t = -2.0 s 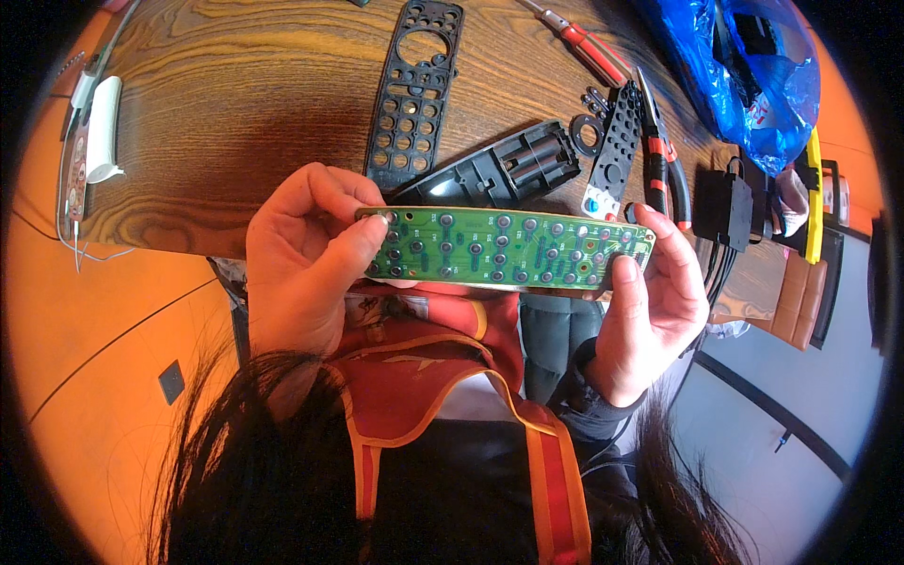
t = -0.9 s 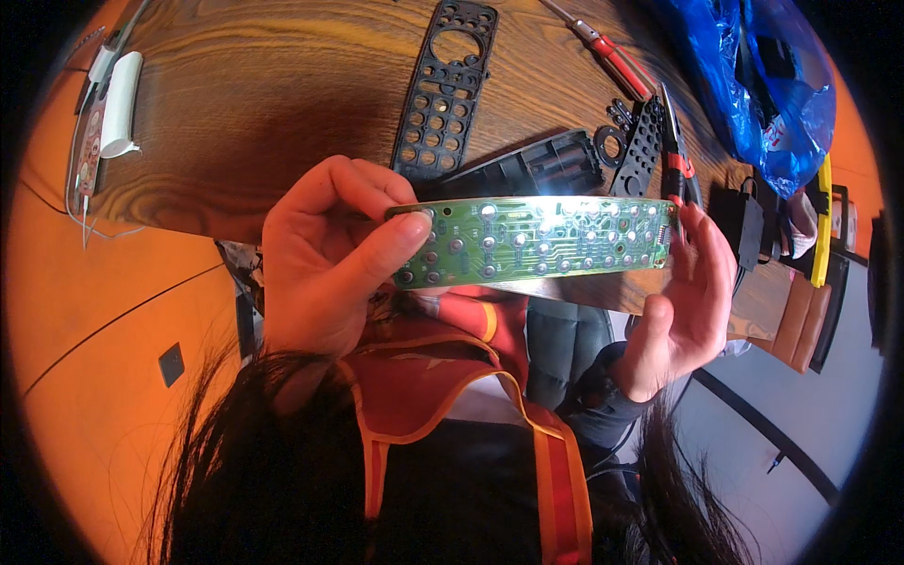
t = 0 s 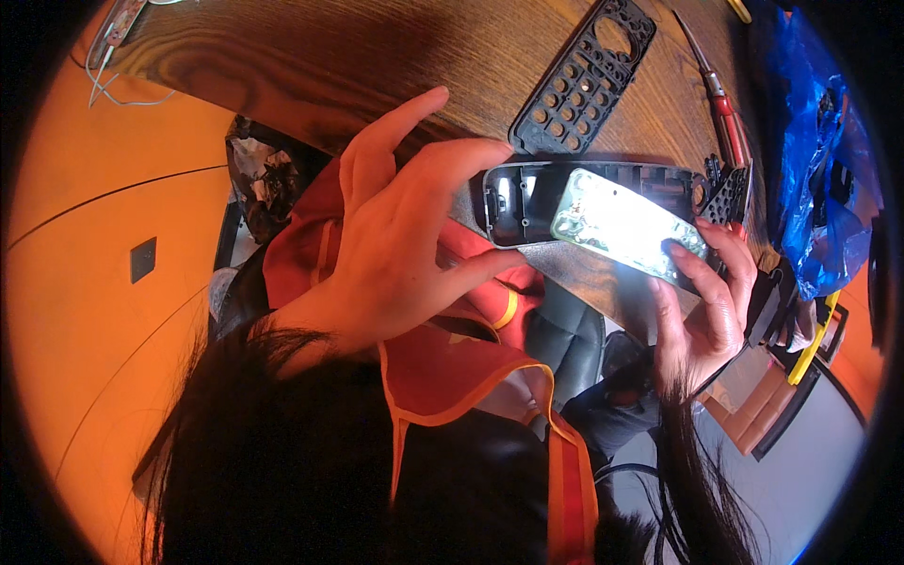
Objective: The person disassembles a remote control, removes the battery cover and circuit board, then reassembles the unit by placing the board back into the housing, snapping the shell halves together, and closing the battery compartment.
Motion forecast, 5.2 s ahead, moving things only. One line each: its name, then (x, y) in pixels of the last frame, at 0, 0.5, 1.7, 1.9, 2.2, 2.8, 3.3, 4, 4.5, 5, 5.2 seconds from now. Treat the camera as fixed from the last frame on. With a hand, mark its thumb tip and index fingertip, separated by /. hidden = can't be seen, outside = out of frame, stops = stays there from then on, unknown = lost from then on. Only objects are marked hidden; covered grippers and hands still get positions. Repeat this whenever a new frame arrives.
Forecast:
green circuit board: (633, 229) (581, 216) (567, 212) (571, 219) (563, 210) (563, 213) (558, 209) (529, 257) (575, 272) (604, 183) (604, 187)
black remote back housing: (572, 195) (577, 211) (572, 202) (577, 205) (569, 200) (566, 211) (562, 210) (580, 240) (597, 251) (584, 186) (588, 188)
left hand: (475, 250)/(487, 148) (466, 242)/(481, 149) (436, 244)/(475, 183) (425, 236)/(469, 197) (421, 232)/(468, 197) (421, 232)/(467, 198) (418, 253)/(431, 219) (393, 241)/(358, 180) (426, 261)/(384, 142) (585, 113)/(580, 58) (606, 118)/(600, 66)
right hand: (644, 281)/(673, 248) (612, 263)/(627, 228) (632, 262)/(666, 235) (641, 267)/(675, 247) (628, 257)/(666, 229) (621, 259)/(662, 243) (623, 252)/(689, 220) (648, 306)/(707, 266) (672, 303)/(724, 263) (669, 278)/(693, 248) (667, 266)/(664, 233)

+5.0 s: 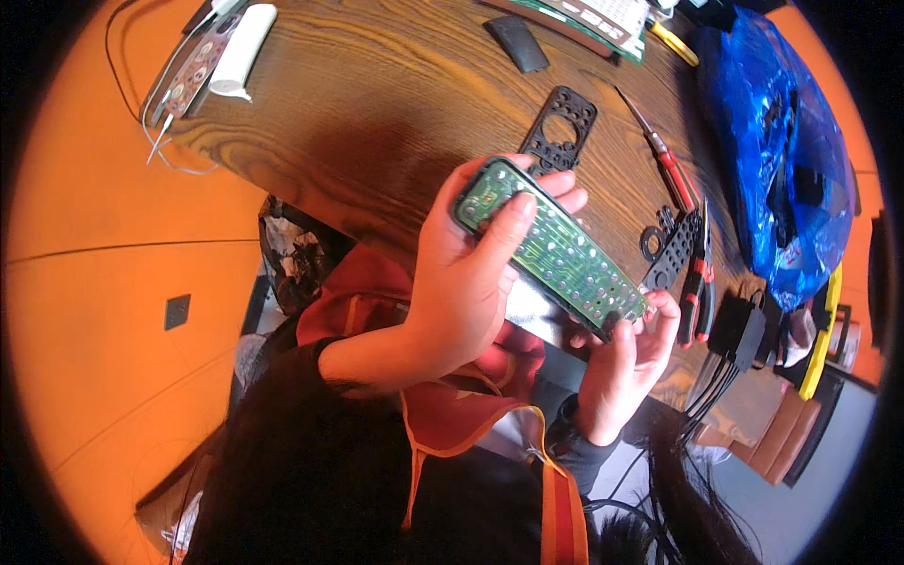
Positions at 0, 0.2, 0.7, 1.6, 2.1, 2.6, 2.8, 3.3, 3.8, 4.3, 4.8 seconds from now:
black remote back housing: (551, 254) (554, 255) (565, 240) (535, 225) (542, 238) (512, 212) (508, 211) (508, 232) (505, 233) (505, 240) (511, 242)
left hand: (524, 201)/(523, 159) (537, 202)/(537, 163) (512, 198)/(553, 168) (550, 252)/(544, 171) (528, 224)/(551, 191) (536, 254)/(530, 175) (535, 269)/(516, 169) (535, 281)/(560, 224) (536, 285)/(550, 240) (533, 288)/(544, 230) (533, 277)/(549, 217)
right hand: (628, 317)/(651, 289) (628, 309)/(627, 282) (579, 332)/(616, 320) (540, 351)/(637, 299) (544, 350)/(628, 293) (548, 351)/(630, 292) (575, 368)/(644, 288) (578, 358)/(626, 291) (569, 336)/(605, 277) (574, 336)/(616, 284) (579, 338)/(626, 286)

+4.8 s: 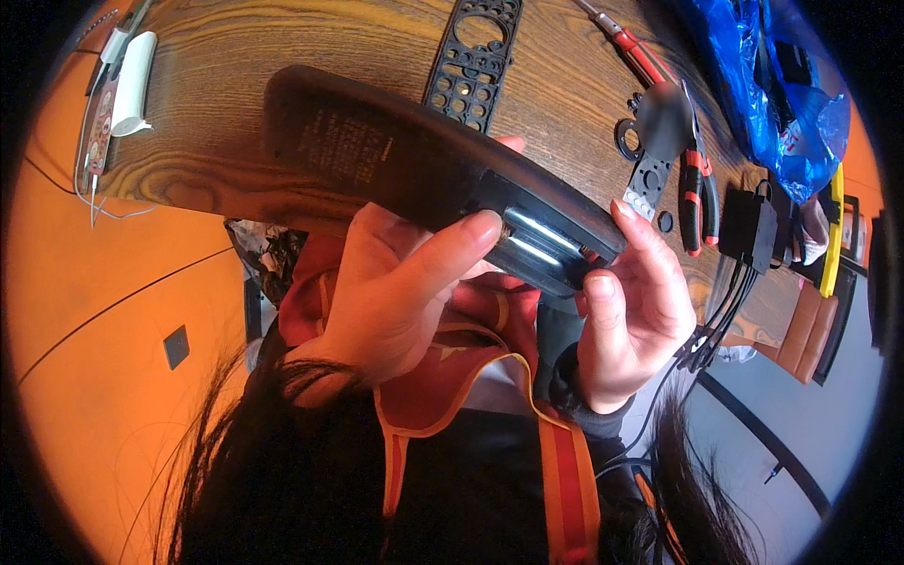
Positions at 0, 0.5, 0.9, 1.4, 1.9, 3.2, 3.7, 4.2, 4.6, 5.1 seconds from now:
green circuit board: hidden hidden hidden hidden hidden hidden (526, 144) (502, 140) (538, 168) (505, 173)
black remote back housing: (445, 177) (445, 175) (450, 171) (434, 163) (447, 163) (431, 169) (514, 170) (493, 155) (524, 179) (492, 183)
left hand: (476, 213)/(489, 134) (501, 214)/(503, 170) (512, 221)/(503, 174) (493, 214)/(495, 147) (484, 200)/(489, 167) (433, 209)/(468, 157) (500, 155)/(561, 125) (553, 212)/(542, 126) (550, 201)/(560, 154) (553, 276)/(558, 162)
right hand: (561, 274)/(607, 198) (589, 256)/(620, 214) (614, 252)/(619, 232) (563, 281)/(632, 177) (563, 320)/(623, 201) (569, 261)/(612, 168) (588, 281)/(648, 254) (599, 287)/(646, 254) (601, 322)/(627, 289) (581, 333)/(606, 306)

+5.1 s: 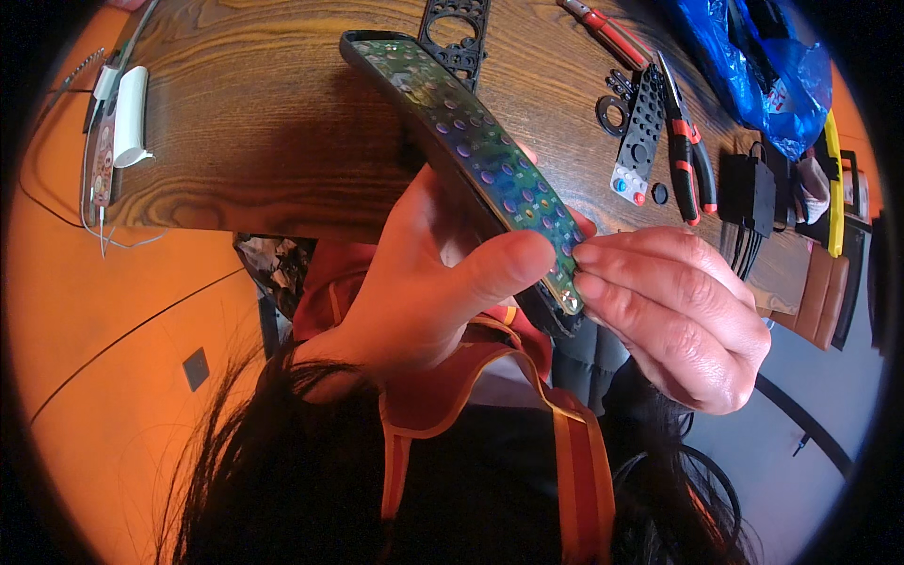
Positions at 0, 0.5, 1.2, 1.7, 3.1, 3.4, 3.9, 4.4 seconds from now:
green circuit board: (480, 158) (475, 162) (496, 168) (406, 133) hidden hidden hidden hidden
black remote back housing: (469, 169) (464, 171) (495, 173) (404, 138) (460, 209) (428, 190) (432, 193) (443, 187)
left hand: (528, 245)/(537, 144) (531, 251)/(527, 171) (548, 279)/(557, 197) (454, 191)/(513, 104) (493, 249)/(524, 160) (495, 250)/(486, 142) (481, 248)/(468, 127) (505, 229)/(508, 142)
right hand: (577, 307)/(595, 275) (557, 312)/(579, 289) (547, 322)/(567, 360) (556, 334)/(602, 207) (595, 282)/(611, 267) (657, 254)/(640, 192) (590, 276)/(628, 190) (585, 270)/(621, 194)

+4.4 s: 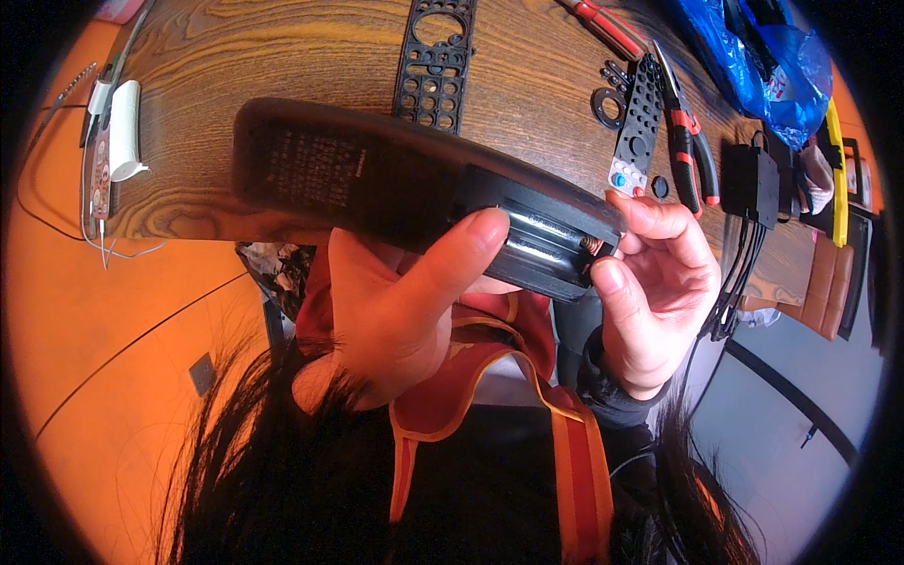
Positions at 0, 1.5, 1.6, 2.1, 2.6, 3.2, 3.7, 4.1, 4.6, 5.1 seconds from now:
black remote back housing: (431, 191) (439, 170) (451, 177) (482, 202) (466, 188) (581, 189) (583, 254) (586, 205) (603, 226) (601, 222)
left hand: (495, 232)/(497, 141) (364, 160)/(487, 161) (373, 157)/(494, 163) (386, 153)/(495, 149) (387, 154)/(504, 154) (547, 259)/(523, 231) (555, 328)/(533, 301) (529, 330)/(557, 235) (533, 380)/(546, 253) (524, 379)/(549, 256)
right hand: (580, 271)/(616, 191) (592, 277)/(612, 190) (603, 304)/(609, 196) (503, 371)/(619, 204) (507, 338)/(607, 186) (562, 262)/(597, 159) (595, 278)/(607, 199) (661, 99)/(628, 83) (718, 164)/(688, 106) (720, 156)/(693, 97)

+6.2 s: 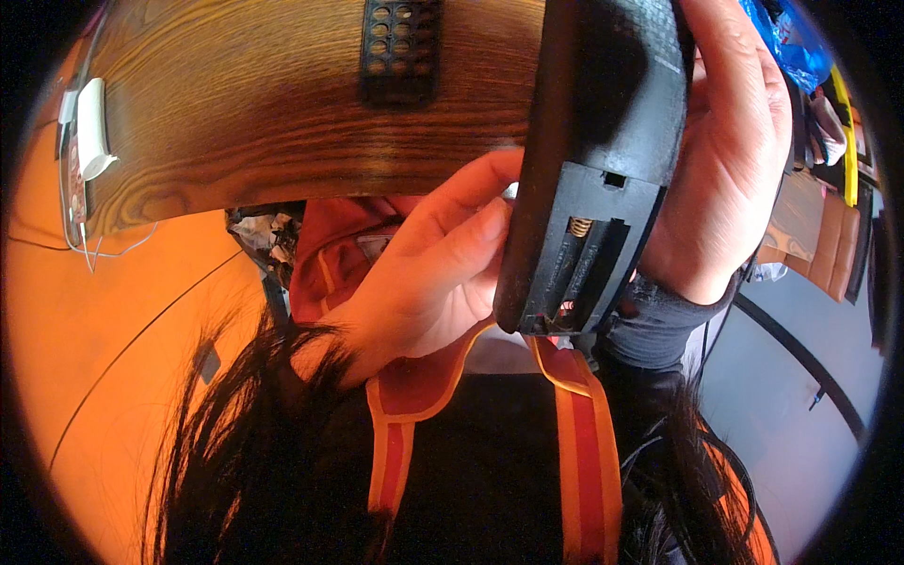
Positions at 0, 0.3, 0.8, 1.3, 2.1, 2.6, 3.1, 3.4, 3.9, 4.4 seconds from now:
black remote back housing: (600, 148) (607, 158) (658, 145) (612, 126) (616, 130) (623, 123) (609, 132) (619, 135) (587, 129) (562, 114)
left hand: (488, 174)/(562, 194) (531, 250)/(572, 221) (542, 228)/(573, 183) (526, 196)/(565, 162) (508, 177)/(565, 166) (524, 203)/(556, 147) (480, 170)/(558, 182) (506, 180)/(567, 179) (506, 183)/(557, 157) (512, 204)/(537, 162)
right hand: (761, 35)/outside (768, 44)/outside (793, 33)/outside unknown

